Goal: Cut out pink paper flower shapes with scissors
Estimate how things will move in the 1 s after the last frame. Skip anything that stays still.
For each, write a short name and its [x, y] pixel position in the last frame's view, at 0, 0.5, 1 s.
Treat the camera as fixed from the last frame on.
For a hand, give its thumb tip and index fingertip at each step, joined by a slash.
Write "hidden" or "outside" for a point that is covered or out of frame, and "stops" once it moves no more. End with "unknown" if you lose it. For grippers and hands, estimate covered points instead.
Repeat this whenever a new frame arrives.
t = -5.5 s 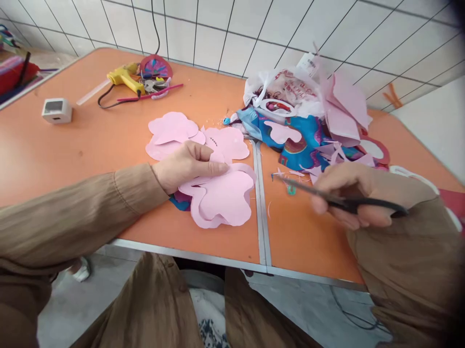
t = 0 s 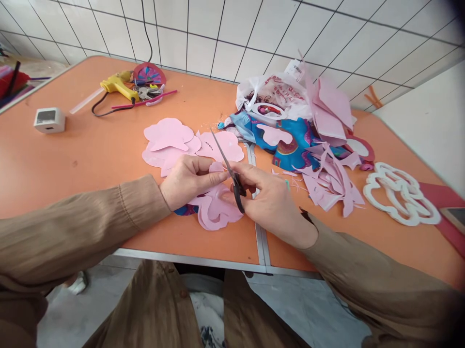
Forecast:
black-handled scissors: [232, 174] [255, 151] [259, 139]
pink paper flower cutout: [217, 204] [224, 205] [227, 207]
right hand: [224, 190]/[217, 170] [236, 171]/[238, 143] [243, 165]/[241, 146]

